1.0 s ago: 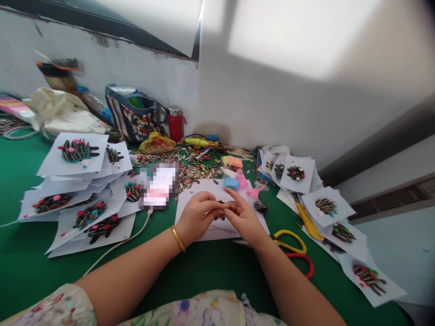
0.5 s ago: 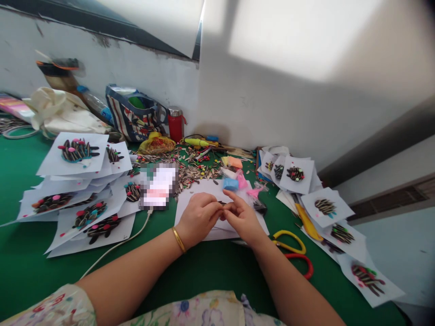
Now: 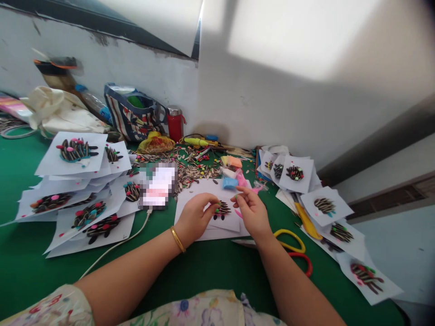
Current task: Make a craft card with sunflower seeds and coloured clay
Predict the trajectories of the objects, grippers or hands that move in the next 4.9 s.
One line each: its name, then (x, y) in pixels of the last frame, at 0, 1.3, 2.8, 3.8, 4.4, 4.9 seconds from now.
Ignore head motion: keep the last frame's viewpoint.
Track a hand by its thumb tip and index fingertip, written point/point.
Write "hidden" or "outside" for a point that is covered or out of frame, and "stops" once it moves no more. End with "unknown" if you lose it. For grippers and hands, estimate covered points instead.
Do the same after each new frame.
left hand: (217, 205)/(219, 205) (216, 201)/(218, 203) (220, 206)/(217, 210) (217, 202)/(217, 209) (222, 208)/(222, 218) (212, 201)/(216, 200)
right hand: (237, 197)/(235, 188) (238, 200)/(232, 193) (230, 206)/(223, 200) (228, 207)/(222, 201) (222, 211)/(218, 208) (235, 204)/(231, 202)

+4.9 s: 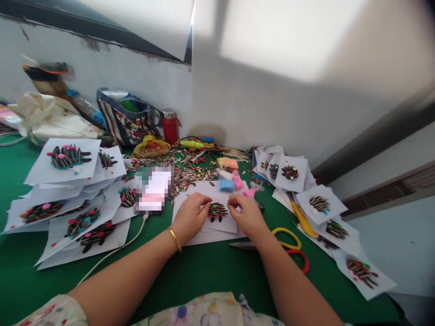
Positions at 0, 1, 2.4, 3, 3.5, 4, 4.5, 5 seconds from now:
right hand: (231, 206)/(228, 204) (222, 203)/(218, 202) (219, 202)/(215, 202) (221, 201)/(218, 202) (220, 202)/(217, 203) (219, 203)/(215, 203) (247, 193)/(249, 187) (244, 194)/(246, 188)

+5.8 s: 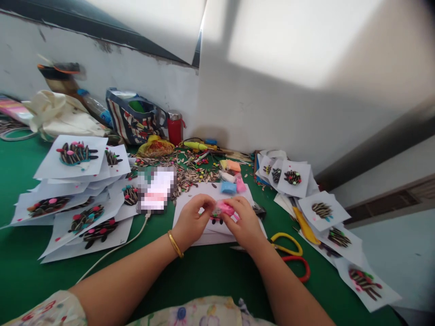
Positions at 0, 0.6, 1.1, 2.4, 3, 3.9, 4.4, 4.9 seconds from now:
bag of pink clay: (226, 209) (228, 214) (231, 212) (238, 207) (246, 196) (251, 197) stops
left hand: (213, 205)/(215, 207) (221, 215)/(223, 209) (220, 212)/(220, 210) (214, 204)/(215, 203) (220, 206)/(214, 206) (222, 214)/(221, 212) (219, 209)/(222, 207) (216, 202)/(218, 206)
right hand: (223, 213)/(222, 203) (224, 216)/(222, 217) (226, 212)/(224, 212) (229, 207)/(231, 206) (243, 201)/(243, 190) (225, 215)/(220, 204) stops

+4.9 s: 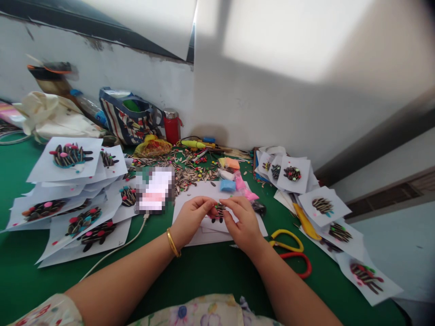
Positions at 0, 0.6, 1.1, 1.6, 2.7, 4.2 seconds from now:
left hand: (215, 201)/(217, 205) (217, 205)/(218, 201) (222, 212)/(220, 199) (209, 200)/(211, 197) (208, 206)/(213, 198) (198, 201)/(203, 195)
right hand: (226, 212)/(220, 201) (228, 210)/(221, 200) (223, 214)/(217, 209) (234, 205)/(232, 206) (229, 208)/(228, 211) (238, 211)/(237, 208)

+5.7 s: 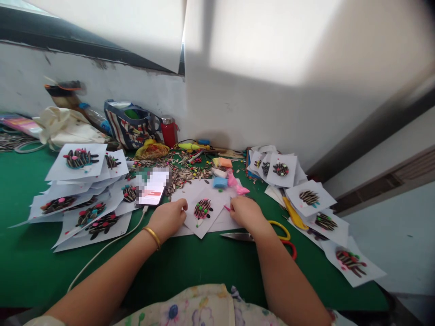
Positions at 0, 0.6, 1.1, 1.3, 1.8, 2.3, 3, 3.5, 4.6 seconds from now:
pink plastic sculpting tool: (228, 209) (215, 206) (210, 217) stops
left hand: (182, 210)/(185, 209) (185, 218)/(189, 217) (194, 229)/(205, 219) stops
right hand: (233, 210)/(233, 209) (220, 209)/(219, 210) (215, 219)/(215, 220) (214, 219)/(215, 219) (213, 220)/(210, 216) (212, 220)/(210, 219) stops

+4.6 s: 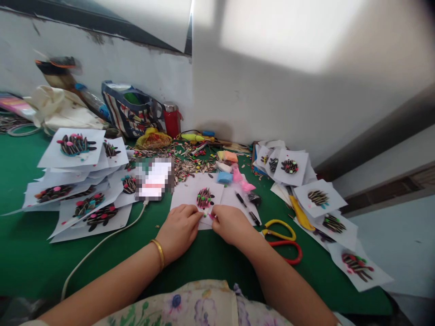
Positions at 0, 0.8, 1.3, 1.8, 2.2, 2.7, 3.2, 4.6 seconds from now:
white card with seed and clay hedgehog: (205, 199) (205, 199) (205, 199) (205, 200) (206, 199) (210, 199) (212, 192) (315, 185)
pink plastic sculpting tool: (212, 216) (211, 217) (230, 204) hidden hidden hidden hidden (233, 208)
left hand: (198, 222)/(205, 216) (198, 222)/(205, 216) (198, 222)/(204, 217) (197, 221)/(203, 218) (190, 211)/(194, 200) (199, 192)/(197, 182) (204, 186)/(208, 183) (191, 177)/(201, 178)
right hand: (216, 219)/(214, 218) (216, 219)/(213, 218) (235, 201)/(234, 201) (219, 198)/(213, 191) (223, 196)/(217, 188) (225, 197)/(219, 186) (227, 192)/(227, 177) (310, 190)/(314, 188)

